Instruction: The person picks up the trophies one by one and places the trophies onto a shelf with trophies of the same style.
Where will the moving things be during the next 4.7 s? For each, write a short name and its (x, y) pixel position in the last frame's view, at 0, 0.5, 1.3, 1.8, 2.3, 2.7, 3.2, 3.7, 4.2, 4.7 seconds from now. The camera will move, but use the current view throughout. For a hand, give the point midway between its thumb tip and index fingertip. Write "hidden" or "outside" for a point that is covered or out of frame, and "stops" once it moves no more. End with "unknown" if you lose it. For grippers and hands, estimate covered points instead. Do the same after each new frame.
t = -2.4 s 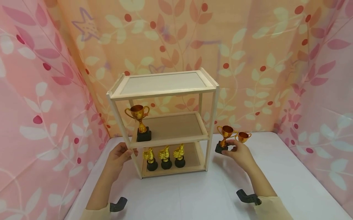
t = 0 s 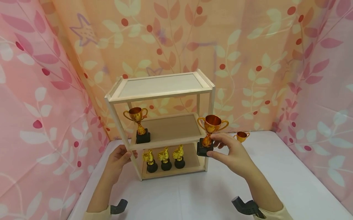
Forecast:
gold cup trophy with black base: (208, 135) (196, 133) (185, 127) (177, 124) (171, 122) (167, 120) (164, 119) (160, 120) stops
right hand: (209, 147) (197, 144) (186, 138) (179, 133) (173, 130) (170, 128) (166, 127) (163, 128) stops

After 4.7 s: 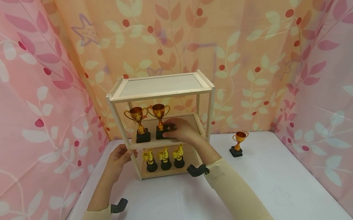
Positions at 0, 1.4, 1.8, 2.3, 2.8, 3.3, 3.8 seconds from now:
right hand: (162, 129) (162, 130) (163, 129) (166, 128) (171, 132) (181, 138) (193, 144)

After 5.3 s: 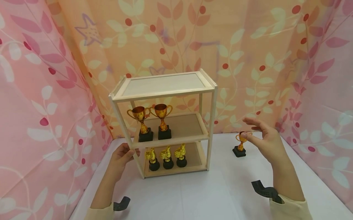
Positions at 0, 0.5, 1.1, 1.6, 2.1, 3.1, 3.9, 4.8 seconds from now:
gold cup trophy with black base: (242, 145) (242, 145) (242, 145) (242, 145) (241, 144) (241, 142) (243, 131) (247, 121)
right hand: (243, 127) (254, 128) (253, 137) (245, 145) (240, 148) (241, 148) (243, 138) (246, 130)

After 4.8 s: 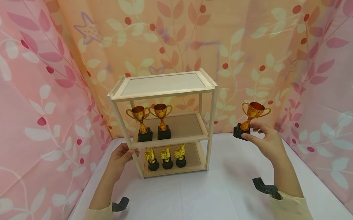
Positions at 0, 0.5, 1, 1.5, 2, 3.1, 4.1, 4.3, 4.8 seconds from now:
gold cup trophy with black base: (248, 122) (243, 122) (234, 125) (215, 126) (203, 125) (185, 116) (183, 118) stops
right hand: (246, 130) (241, 132) (232, 137) (214, 138) (201, 136) (185, 124) stops

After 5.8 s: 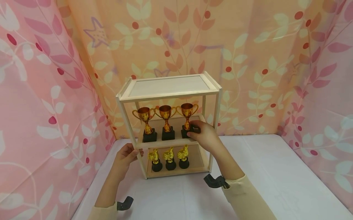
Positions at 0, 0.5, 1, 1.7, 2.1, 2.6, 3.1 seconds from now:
right hand: (188, 128) (190, 128) (193, 133) (204, 146) (210, 148) (224, 142) (232, 136)

